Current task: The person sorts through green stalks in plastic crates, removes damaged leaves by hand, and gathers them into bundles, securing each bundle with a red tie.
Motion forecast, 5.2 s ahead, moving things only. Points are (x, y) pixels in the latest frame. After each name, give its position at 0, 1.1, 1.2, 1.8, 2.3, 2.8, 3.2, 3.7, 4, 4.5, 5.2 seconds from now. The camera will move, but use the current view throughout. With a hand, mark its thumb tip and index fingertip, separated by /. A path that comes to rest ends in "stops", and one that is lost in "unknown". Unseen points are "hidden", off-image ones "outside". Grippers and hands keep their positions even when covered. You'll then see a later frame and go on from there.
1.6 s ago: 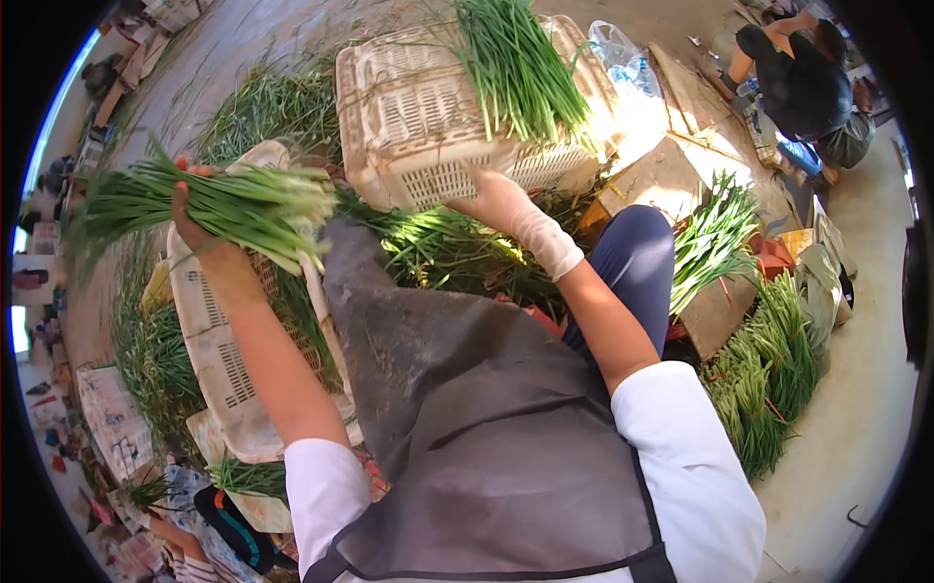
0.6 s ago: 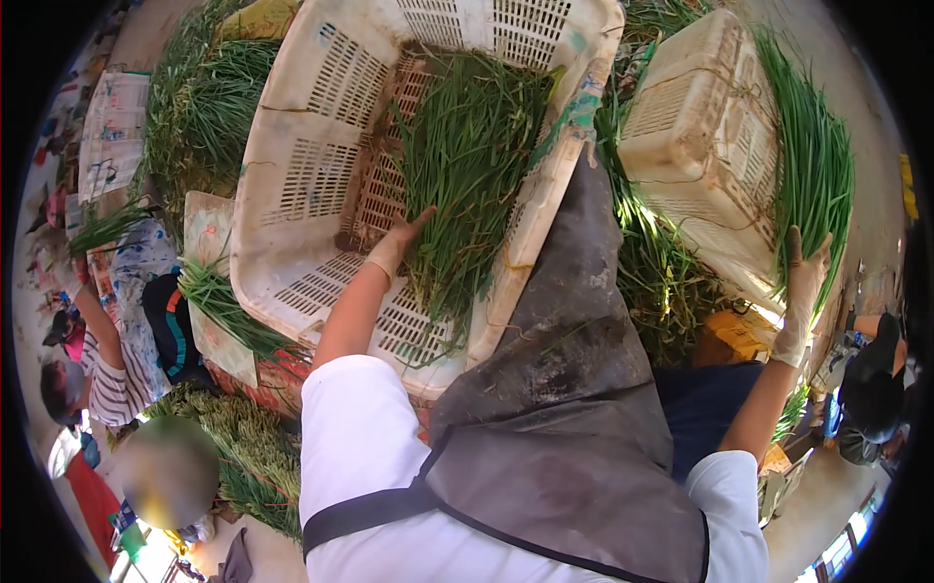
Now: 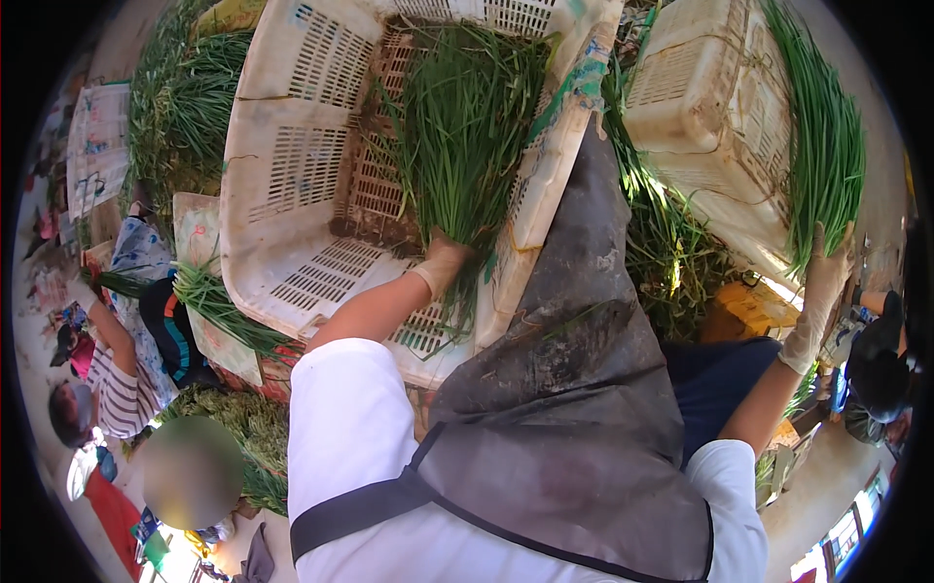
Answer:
large bunch of green stalks: (460, 146) (458, 103) (464, 95) (495, 51) (478, 21) outside outside (734, 396) (711, 465) (677, 491) (658, 494)
left hand: (475, 248)/(444, 225) (447, 166)/(422, 104) (449, 137)/(438, 91) (466, 164)/(445, 125) (525, 163)/(489, 119) (472, 223)/(470, 202) (207, 174)/(244, 78) (625, 457)/(648, 389) (549, 465)/(571, 422) (490, 416)/(493, 392) (438, 398)/(441, 383)
right hand: (816, 220)/(850, 219) (476, 99)/(463, 68) (469, 99)/(457, 65) (497, 21)/(495, 12) outside unknown

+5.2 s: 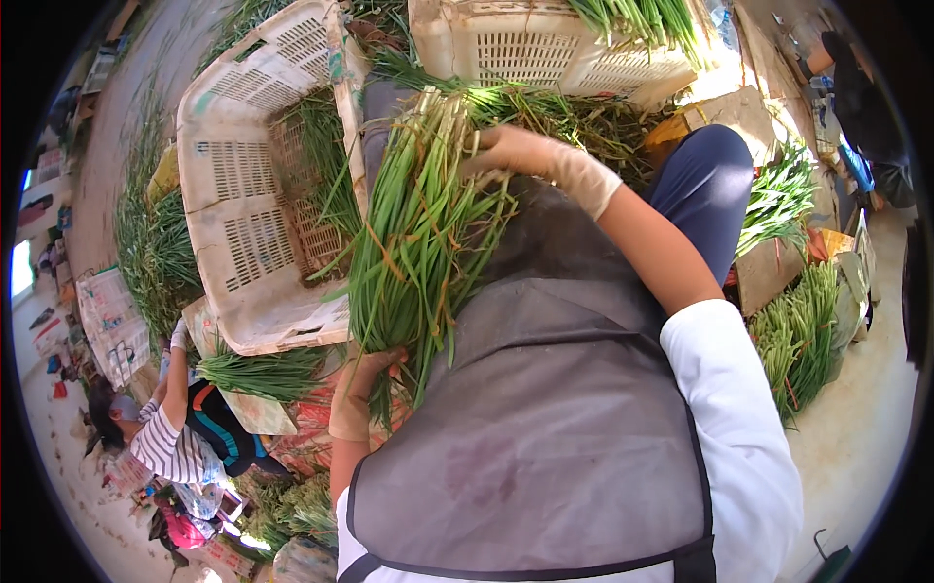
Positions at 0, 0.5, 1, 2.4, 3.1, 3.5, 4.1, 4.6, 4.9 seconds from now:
large bunch of green stalks: (419, 233) (435, 228) (442, 227) (449, 243) (428, 235) (419, 236) (421, 232) (421, 236) (428, 235)
left hand: (397, 354)/(398, 341) (400, 343)/(399, 334) (393, 346)/(388, 329) (381, 344)/(367, 301) (400, 368)/(405, 344) (399, 368)/(404, 345) (420, 360)/(416, 334) (416, 362)/(408, 334) (412, 363)/(408, 340)
right hand: (468, 155)/(471, 142) (483, 129)/(491, 110) (517, 106)/(507, 110) (511, 92)/(499, 89) (530, 89)/(530, 92) (476, 163)/(477, 173) (441, 196)/(472, 174) (445, 189)/(465, 166) (532, 71)/(526, 90)

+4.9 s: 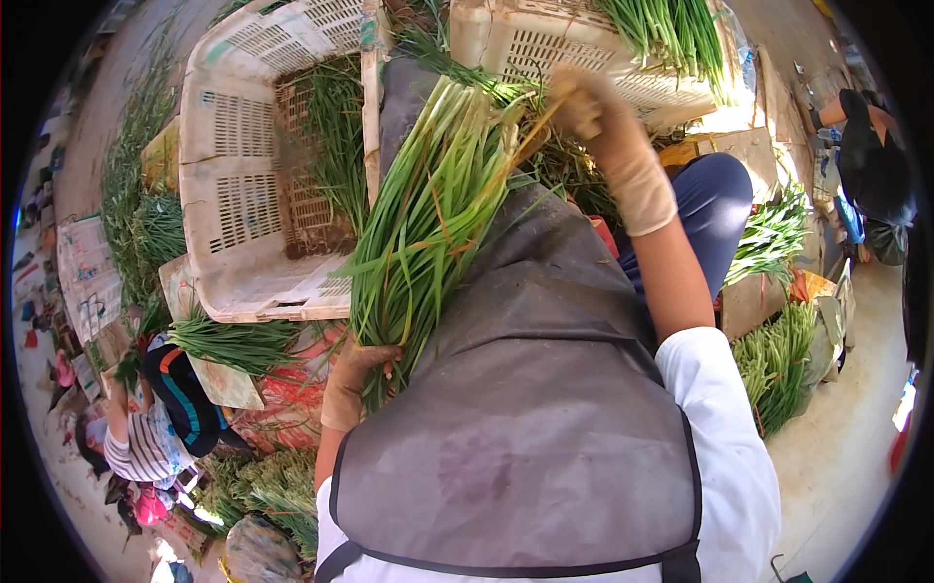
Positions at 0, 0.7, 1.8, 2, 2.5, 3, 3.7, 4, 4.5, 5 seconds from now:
large bunch of green stalks: (428, 222) (426, 220) (434, 215) (421, 214) (422, 207) (412, 210) (410, 203) (410, 205) (407, 206) (410, 216)
right hand: (572, 77)/(562, 93) (435, 168)/(482, 134) (539, 108)/(547, 100) (471, 164)/(498, 117) (578, 116)/(579, 108) (489, 137)/(474, 128) (451, 144)/(452, 120) (543, 71)/(537, 69) (438, 144)/(445, 149) (559, 87)/(561, 91)

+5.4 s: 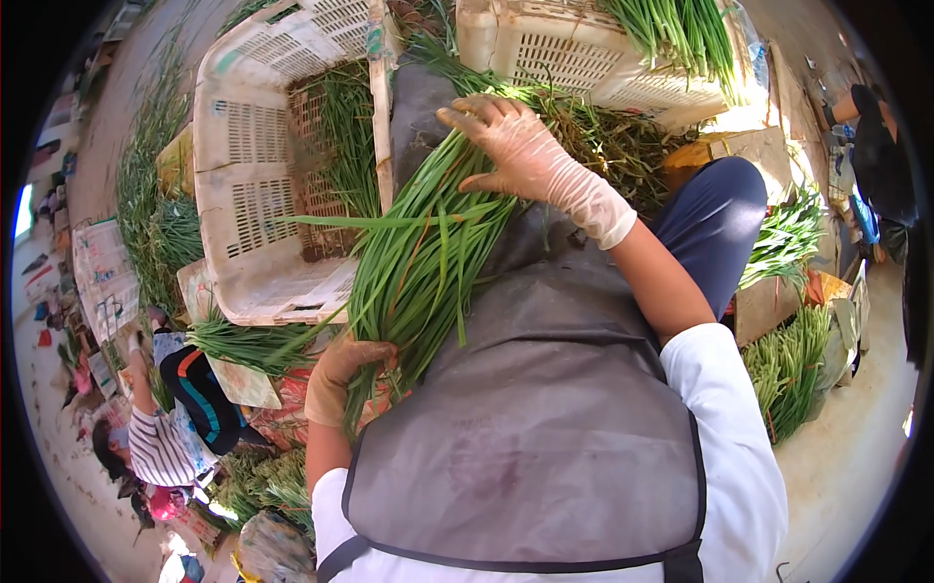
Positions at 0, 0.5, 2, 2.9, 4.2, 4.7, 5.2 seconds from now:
large bunch of green stalks: (426, 240) (429, 223) outside outside outside stops
bunch of green stalks: (350, 138) (350, 138) (350, 138) (350, 138) (320, 138) (269, 121) (304, 114)
left hand: (388, 350)/(395, 321) (352, 349)/(355, 299) unknown
right hand: (459, 169)/(449, 117) (519, 107)/(517, 74) unknown

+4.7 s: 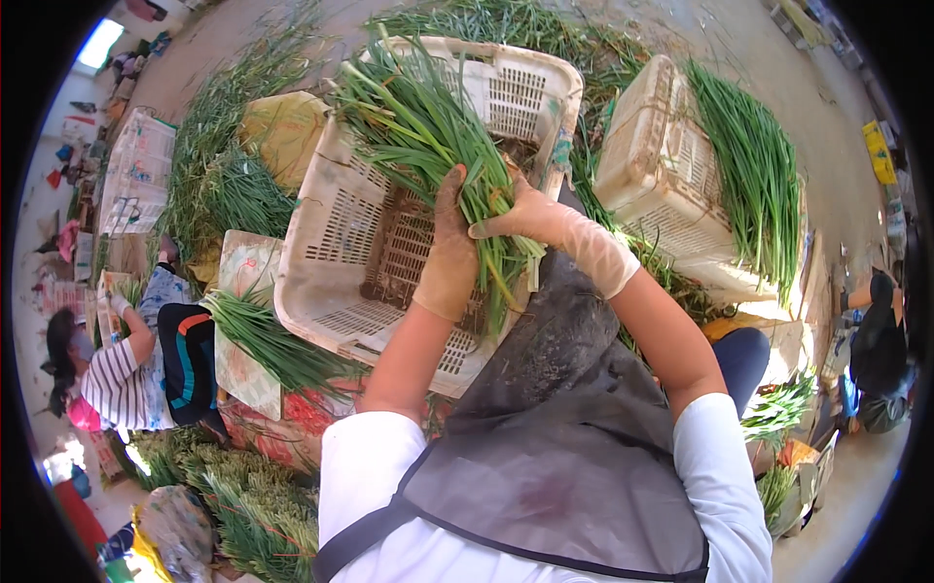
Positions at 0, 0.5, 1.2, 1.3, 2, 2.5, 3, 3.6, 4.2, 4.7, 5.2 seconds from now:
bunch of green stalks: (438, 160) (471, 176) (532, 240) (538, 246) (414, 267) (556, 320) (548, 374) (532, 363) (527, 367) (523, 346) (509, 333)
left hand: (459, 167)/(488, 157) (467, 269)/(474, 259) (482, 217)/(510, 226) (500, 293)/(502, 223) (396, 312)/(406, 317) (480, 412)/(485, 369) (461, 396)/(502, 359) (435, 403)/(450, 359) (447, 406)/(442, 352) (440, 430)/(454, 398) (460, 440)/(478, 421)
right hand: (473, 233)/(492, 166) (551, 192)/(543, 140) (628, 191)/(580, 178) (621, 186)/(578, 171) (542, 234)/(538, 192) (673, 292)/(660, 283) (576, 365)/(584, 298) (681, 273)/(680, 269) (606, 332)/(595, 321) (633, 322)/(622, 286) (636, 296)/(647, 252)

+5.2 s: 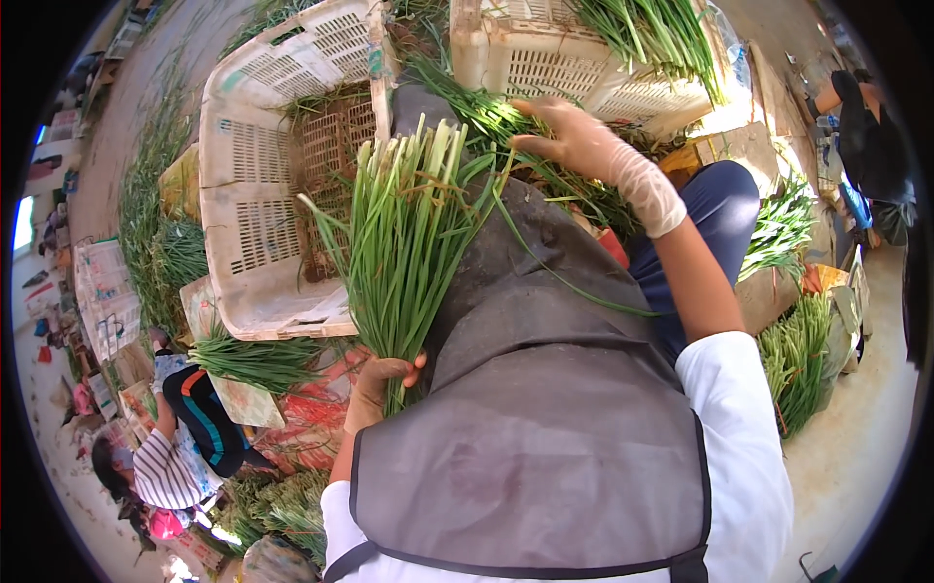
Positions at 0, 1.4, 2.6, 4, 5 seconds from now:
bunch of green stalks: (406, 245) (449, 246) (429, 247) (411, 251) (423, 238)
left hand: (404, 370)/(420, 345) (428, 371)/(436, 339) (397, 367)/(416, 363) (388, 363)/(402, 372) (409, 366)/(412, 353)
right hand: (514, 148)/(516, 100) (503, 193)/(499, 143) (535, 108)/(532, 109) (455, 232)/(455, 228) (447, 319)/(353, 298)

